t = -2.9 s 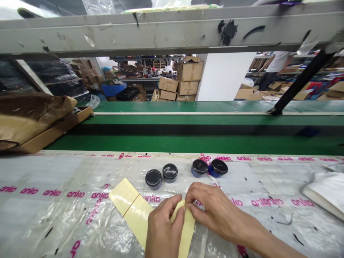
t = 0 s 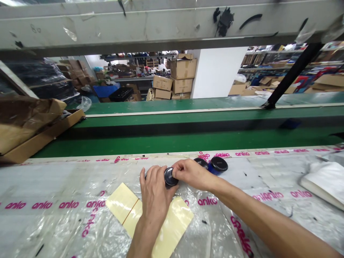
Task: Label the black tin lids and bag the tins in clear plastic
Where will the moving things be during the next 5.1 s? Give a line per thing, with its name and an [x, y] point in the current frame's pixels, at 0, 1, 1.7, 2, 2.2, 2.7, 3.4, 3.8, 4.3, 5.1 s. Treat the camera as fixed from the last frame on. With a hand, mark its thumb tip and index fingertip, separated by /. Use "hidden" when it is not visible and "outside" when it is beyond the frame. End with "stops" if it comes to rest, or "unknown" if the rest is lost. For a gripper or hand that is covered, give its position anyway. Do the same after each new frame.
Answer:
yellow sticker sheet: [174, 226] [174, 226] [174, 226] [174, 226] [174, 226] [174, 226] [174, 226] [186, 215] [181, 225] [181, 227]
blue tin with black lid: [170, 177] [171, 177] [171, 177] [171, 177] [171, 177] [169, 177] [172, 170] stops
left hand: [173, 182]/[168, 168] [174, 183]/[168, 168] [174, 182]/[169, 168] [174, 182]/[169, 169] [174, 181]/[169, 169] [172, 181]/[168, 169] [166, 181]/[162, 171] [181, 210]/[184, 193] [181, 202]/[178, 191] [184, 205]/[180, 192]
right hand: [177, 175]/[178, 180] [178, 176]/[177, 181] [177, 174]/[174, 178] [172, 175]/[174, 175] [175, 170]/[174, 169] [169, 175]/[174, 168] [190, 192]/[186, 186] [196, 205]/[186, 192] [188, 204]/[178, 202] [185, 203]/[178, 204]

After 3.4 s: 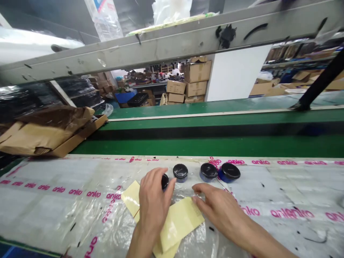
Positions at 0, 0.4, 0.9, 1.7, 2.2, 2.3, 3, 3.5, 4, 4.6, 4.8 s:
yellow sticker sheet: [180, 221] [191, 217] [184, 224] [183, 225] [183, 229] [183, 229] [184, 224] [184, 222] [186, 218] [174, 228] [174, 228]
left hand: [173, 182]/[169, 172] [187, 212]/[191, 196] [186, 203]/[184, 193] [188, 206]/[186, 194] [187, 208]/[188, 197] [187, 208]/[188, 199] [186, 212]/[195, 204] [187, 210]/[194, 204] [182, 205]/[182, 192] [160, 192]/[162, 170] [158, 192]/[161, 171]
right hand: [196, 195]/[193, 190] [203, 209]/[193, 195] [194, 206]/[184, 204] [190, 205]/[183, 204] [195, 206]/[192, 210] [195, 207]/[192, 210] [198, 211]/[192, 214] [197, 210]/[192, 213] [195, 202]/[193, 205] [184, 194]/[187, 200] [183, 195]/[185, 199]

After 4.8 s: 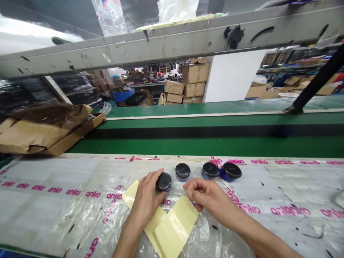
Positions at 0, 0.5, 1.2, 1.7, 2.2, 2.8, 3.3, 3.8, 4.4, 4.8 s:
blue tin with black lid: [164, 182] [163, 182] [168, 186] [169, 186] [171, 187] stops
left hand: [161, 190]/[164, 169] [163, 190]/[163, 174] [172, 189]/[166, 175] [172, 189]/[167, 175] [173, 190]/[170, 176] [173, 191]/[170, 176] [173, 190]/[166, 171] [174, 189]/[167, 169] [173, 191]/[167, 171] [173, 192]/[167, 173]
right hand: [188, 193]/[190, 197] [188, 193]/[190, 197] [180, 188]/[183, 194] [181, 189]/[180, 194] [182, 188]/[180, 192] [182, 189]/[181, 193] [182, 188]/[181, 192] [183, 187]/[181, 190] [182, 187]/[179, 190] [178, 187]/[180, 185]

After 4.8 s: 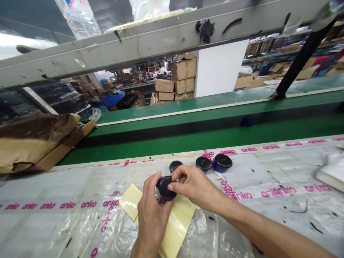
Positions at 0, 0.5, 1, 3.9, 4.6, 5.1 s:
blue tin with black lid: [166, 188] [165, 188] [163, 188] [158, 167] stops
small clear plastic bag: hidden hidden hidden [271, 177] [235, 172] [243, 159]
small clear plastic bag: hidden hidden hidden hidden [227, 171] [204, 163]
left hand: [168, 191]/[160, 174] [169, 191]/[156, 174] [167, 190]/[158, 175] [267, 215]/[246, 191] [221, 169]/[211, 175] [192, 161]/[192, 161]
right hand: [171, 186]/[173, 184] [165, 184]/[169, 177] [172, 177]/[172, 175] [273, 176]/[270, 176] [256, 163]/[252, 170] [268, 151]/[261, 152]

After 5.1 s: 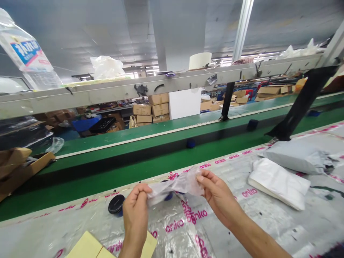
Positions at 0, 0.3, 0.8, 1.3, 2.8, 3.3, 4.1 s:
blue tin with black lid: [181, 183] [181, 183] [181, 183] [181, 183] [183, 166] [191, 175] [177, 183]
small clear plastic bag: [187, 183] [194, 176] [179, 170] [182, 171] [182, 165] [189, 175] [180, 174]
small clear plastic bag: [160, 191] [148, 210] [169, 200] hidden hidden [169, 187] [159, 185]
left hand: [148, 192]/[149, 191] [133, 190]/[140, 200] [172, 170]/[172, 175] [172, 177]/[173, 180] [179, 172]/[175, 175] [186, 163]/[179, 172] [154, 182]/[152, 164]
right hand: [198, 175]/[199, 174] [202, 167]/[201, 167] [188, 163]/[187, 164] [189, 174]/[186, 174] [189, 172]/[188, 173] [205, 159]/[202, 159] [163, 185]/[164, 185]

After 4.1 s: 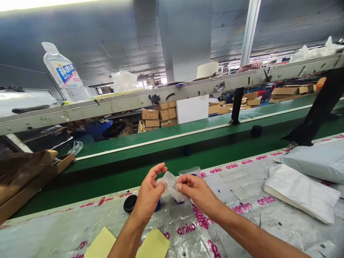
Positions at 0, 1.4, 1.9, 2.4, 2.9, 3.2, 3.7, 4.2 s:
small clear plastic bag: [171, 186] hidden hidden hidden [158, 178] [162, 187] [170, 171] [176, 177]
left hand: [167, 183]/[164, 166] [135, 191]/[152, 187] unknown

